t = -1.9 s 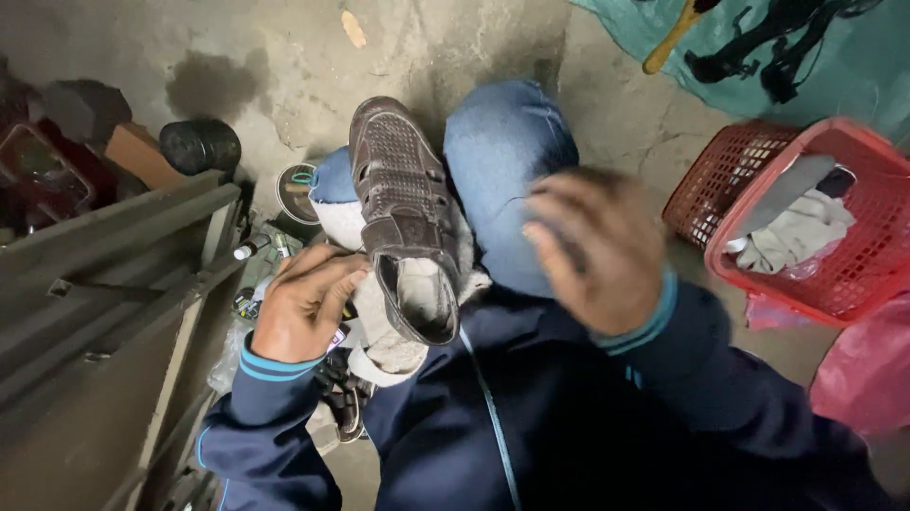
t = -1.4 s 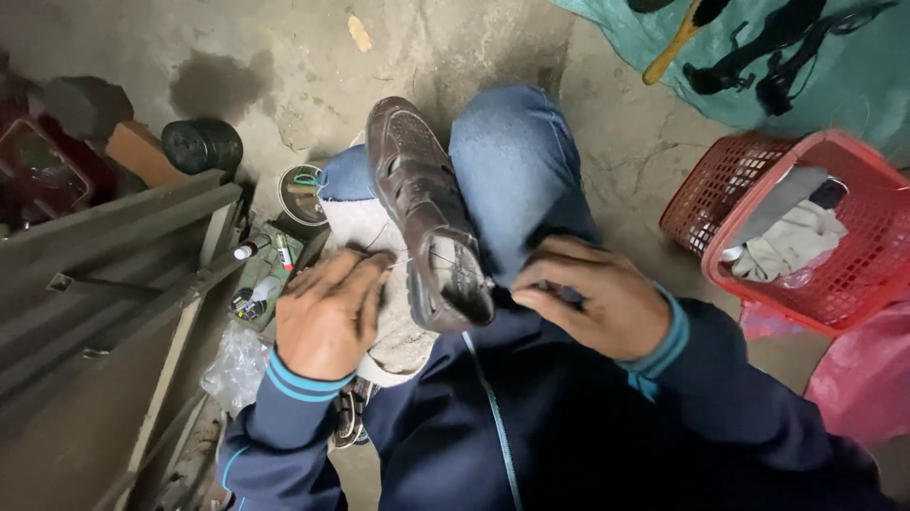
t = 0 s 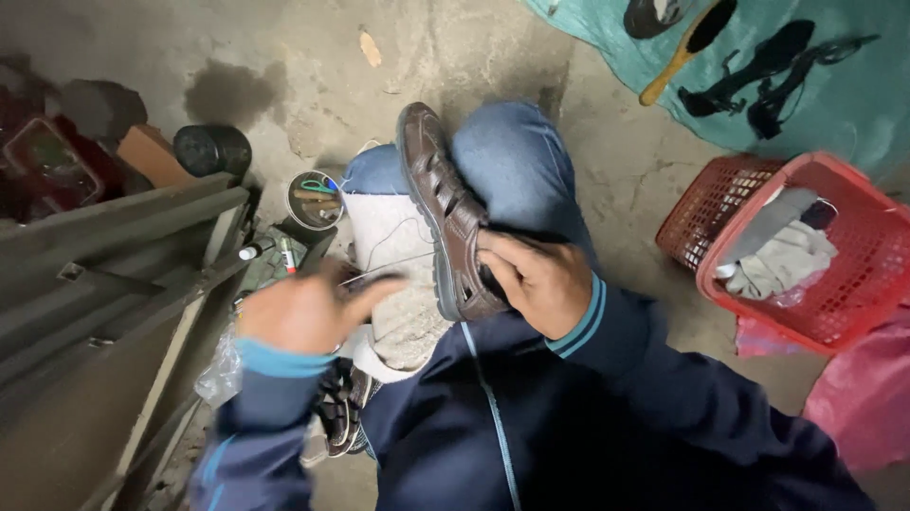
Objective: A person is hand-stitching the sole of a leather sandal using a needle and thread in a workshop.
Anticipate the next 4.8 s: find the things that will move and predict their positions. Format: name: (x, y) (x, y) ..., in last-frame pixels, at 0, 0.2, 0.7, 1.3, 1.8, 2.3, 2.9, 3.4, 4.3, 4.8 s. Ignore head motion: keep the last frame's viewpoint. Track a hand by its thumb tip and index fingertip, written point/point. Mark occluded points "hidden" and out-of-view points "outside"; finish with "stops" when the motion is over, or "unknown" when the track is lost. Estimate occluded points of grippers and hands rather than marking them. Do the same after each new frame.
brown leather sandal: (452, 213) (451, 219) (458, 211) (453, 204) (449, 203) (449, 209) (458, 214) (458, 214) (476, 209) (459, 211)
stitching awl needle: (355, 280) (293, 333) (362, 295) (412, 244) (457, 334) (406, 305) hidden hidden hidden hidden
dark stitching thread: (397, 241) (389, 251) (401, 235) (411, 232) (383, 246) (386, 244) (400, 306) (398, 287) (396, 277) (388, 279)
left hand: (403, 291)/(331, 293) (338, 342)/(275, 353) (392, 282)/(382, 304) (391, 233)/(394, 235) (437, 320)/(408, 358) (397, 280)/(387, 285) (357, 369)/(350, 376) (205, 423)/(164, 458) (468, 279)/(479, 279) (439, 306)/(434, 282)
right hand: (484, 249)/(469, 227) (497, 268)/(479, 257) (571, 262)/(567, 239) (455, 284)/(478, 240) (442, 284)/(457, 254) (491, 267)/(505, 266) (527, 271)/(553, 281) (638, 234)/(660, 237) (694, 229)/(686, 250) (489, 308)/(499, 260)

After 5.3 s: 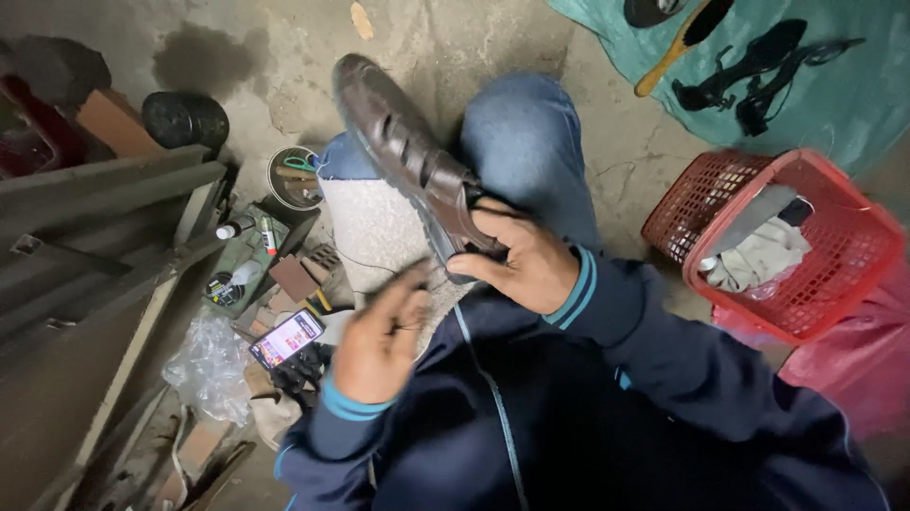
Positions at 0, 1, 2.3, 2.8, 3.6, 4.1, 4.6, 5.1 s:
brown leather sandal: (419, 163) (437, 154) (438, 149) (437, 149) (428, 150) (428, 147) (426, 160) (439, 164)
stitching awl needle: (427, 277) (432, 245) (428, 231) (427, 229) (437, 220) (421, 223) (405, 226) (423, 228)
dark stitching thread: (370, 265) (385, 226) (402, 205) (402, 205) (402, 205) (402, 205) (531, 174) (529, 208)
left hand: (424, 295)/(429, 268) (397, 298)/(412, 260) (389, 282)/(415, 239) (392, 286)/(415, 236) (406, 266)/(443, 229) (407, 246)/(433, 225) (380, 253)/(391, 240) (413, 235)/(409, 234)
right hand: (429, 258)/(440, 217) (467, 261)/(461, 227) (454, 245)/(454, 201) (452, 248)/(458, 214) (454, 244)/(451, 215) (448, 249)/(445, 206) (542, 195)/(539, 182) (539, 244)/(524, 252)

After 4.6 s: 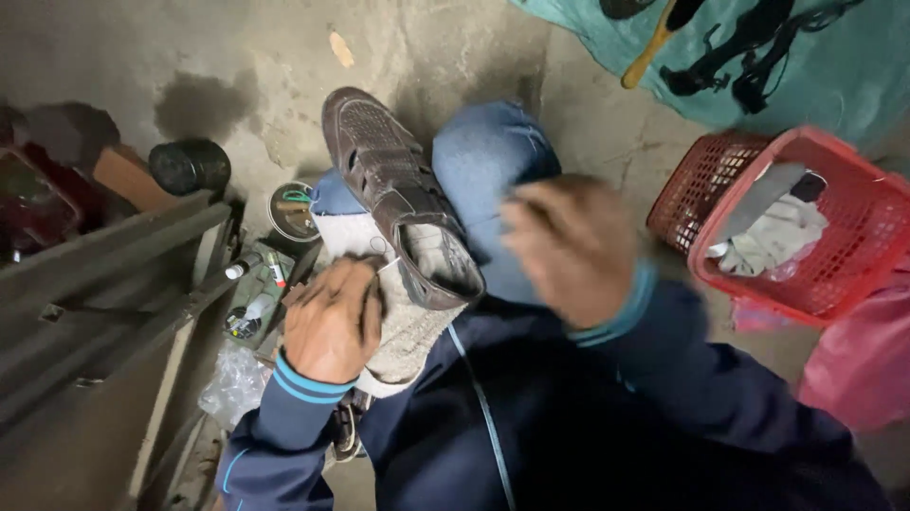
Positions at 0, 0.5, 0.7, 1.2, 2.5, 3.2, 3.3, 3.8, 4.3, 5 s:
brown leather sandal: (400, 199) (411, 204) (409, 200) (408, 204) (420, 207) (419, 197) (417, 198) (424, 201) (429, 201) (443, 203)
stitching awl needle: (387, 264) (403, 266) (403, 262) (404, 266) (363, 267) (436, 334) (447, 344) (392, 310) hidden hidden
dark stitching thread: (476, 224) (468, 266) hidden hidden (385, 243) (366, 268) (360, 272) (369, 269) (355, 308) (397, 284)
left hand: (365, 293)/(374, 280) (394, 274)/(390, 273) (389, 273)/(385, 280) (407, 269)/(389, 281) (366, 271)/(364, 292) (414, 320)/(390, 346) (424, 319)/(406, 352) (387, 292)/(365, 286) (347, 390)/(333, 400) (239, 416)/(226, 444)
right hand: (510, 225)/(505, 214) (506, 278)/(494, 287) (449, 262)/(432, 251) (454, 257)/(433, 238) (488, 279)/(497, 216) (428, 289)/(440, 224) (426, 291)/(425, 233) (445, 286)/(452, 223) (441, 288)/(453, 211) (631, 213)/(670, 241)

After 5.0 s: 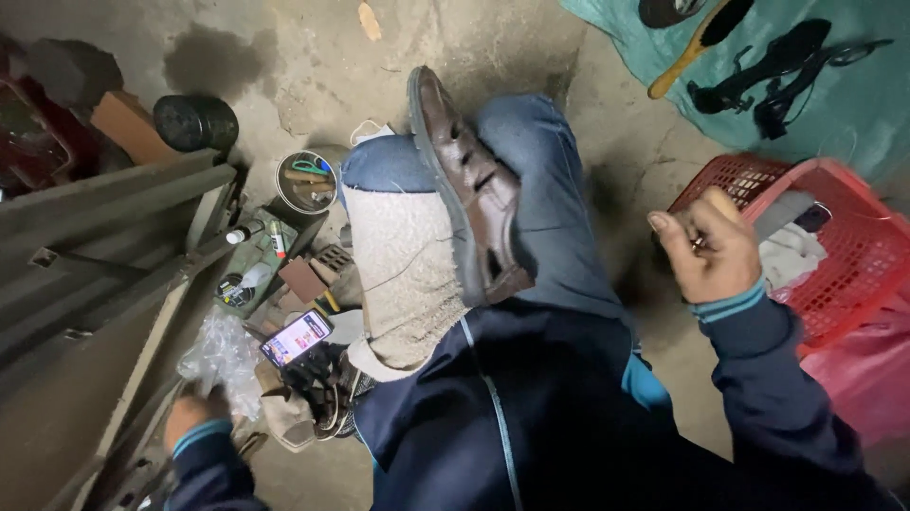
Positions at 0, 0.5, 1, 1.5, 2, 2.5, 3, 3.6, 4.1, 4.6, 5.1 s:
brown leather sandal: (471, 187) (471, 187) (478, 178) (475, 186) (452, 183) (451, 180) (449, 181) (445, 180) (445, 181) (439, 178) (436, 177)
stitching awl needle: hidden (437, 287) hidden hidden hidden hidden (440, 273) (437, 269) stops
dark stitching thread: (405, 265) (420, 282) (388, 281) (386, 287) (373, 294) (382, 271) (391, 248) stops
left hand: (223, 386)/(207, 413) (430, 270)/(438, 258) (482, 264)/(496, 268) (475, 273)/(487, 278) (436, 289)/(443, 270) (396, 293)/(395, 266) (406, 320)/(433, 277) (400, 321)/(428, 273) (399, 316)/(432, 266) (411, 301)/(452, 266) (417, 292)/(458, 261)
right hand: (659, 217)/(694, 249) (680, 176)/(669, 216) (700, 181)/(697, 218) (685, 205)/(675, 242) (458, 285)/(466, 240) (467, 298)/(477, 253) (469, 290)/(464, 256) (467, 288)/(460, 246) (467, 289)/(458, 237) (457, 282)/(457, 244) (458, 276)/(458, 243)

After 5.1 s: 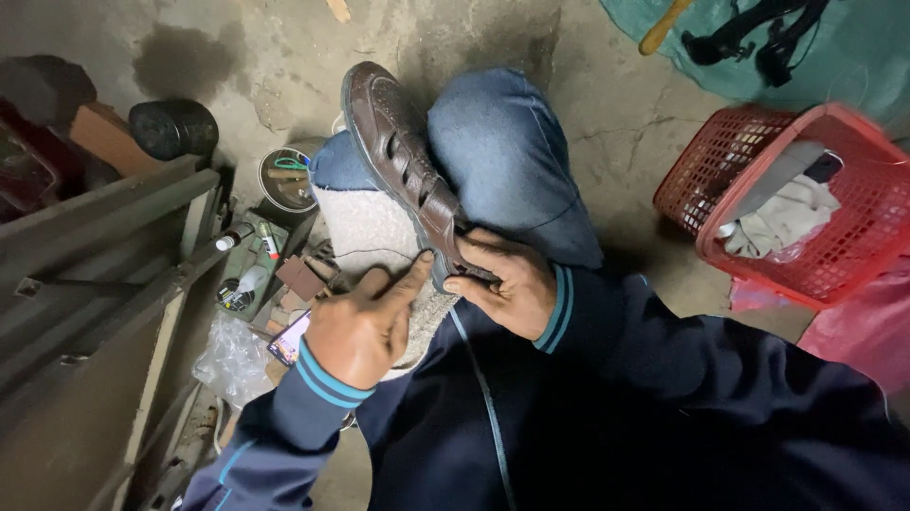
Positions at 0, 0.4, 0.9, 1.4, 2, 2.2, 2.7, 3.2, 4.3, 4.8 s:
brown leather sandal: (409, 173) (405, 178) (403, 183) (419, 185) (416, 182) (422, 186) (432, 190) (438, 185) (440, 178) (447, 181)
stitching awl needle: (414, 266) (411, 266) (387, 267) (408, 261) (409, 253) (413, 264) (303, 342) (320, 286) (441, 337) hidden
dark stitching thread: (370, 251) (370, 251) (483, 243) (487, 268) (425, 275) (408, 277) (374, 281) (398, 255) (377, 264) (403, 272)
left hand: (398, 296)/(438, 261) (396, 279)/(419, 261) (383, 274)/(380, 276) (393, 275)/(390, 278) (391, 261)/(390, 268) (420, 269)/(398, 259) (346, 338)/(290, 358) (352, 269)/(346, 302) (407, 319)/(388, 356) (403, 312)/(387, 333)
right hand: (440, 276)/(436, 242) (456, 297)/(450, 249) (548, 254)/(525, 246) (520, 293)/(517, 320) (453, 251)/(442, 235) (470, 251)/(456, 244) (476, 252)/(502, 278) (572, 226)/(595, 201) (449, 300)/(465, 221) (517, 260)/(536, 261)

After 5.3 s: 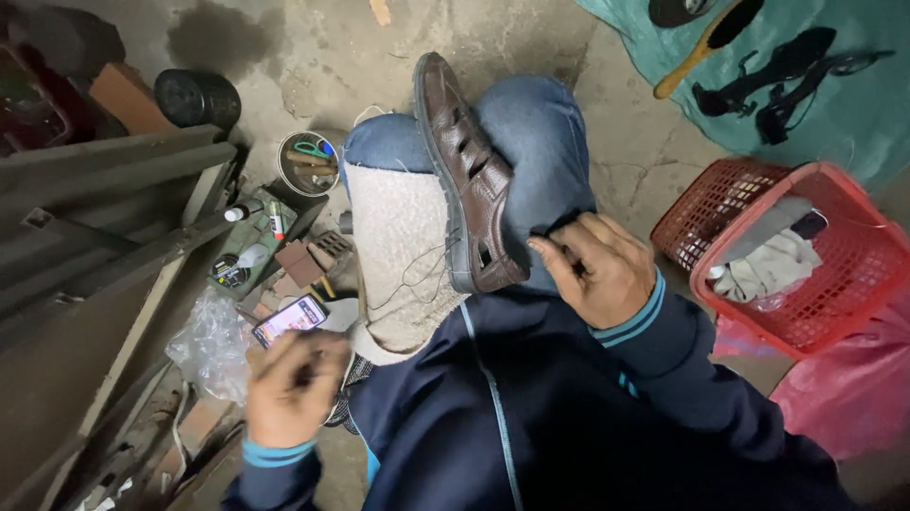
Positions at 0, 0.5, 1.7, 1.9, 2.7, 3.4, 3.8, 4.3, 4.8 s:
brown leather sandal: (469, 176) (469, 176) (469, 176) (469, 176) (472, 175) (466, 177) (463, 157) (464, 156) (459, 165)
dark stitching thread: (417, 277) (411, 296) (397, 232) (400, 229) (398, 245) (406, 244) (398, 243) stops
left hand: (339, 351)/(342, 346) (403, 395)/(407, 386) (444, 281)/(449, 258) (443, 288)/(454, 277) (490, 278)/(501, 274) (475, 288)/(481, 277) (473, 283)/(483, 281) (474, 278)/(478, 288) (476, 294)/(479, 288)
right hand: (534, 240)/(560, 255) (545, 243)/(567, 256) (696, 174)/(703, 214) (702, 173)/(703, 208) (722, 203)/(727, 229) (689, 206)/(712, 182) (460, 235)/(459, 214) (459, 227)/(458, 238) (474, 212)/(466, 207)

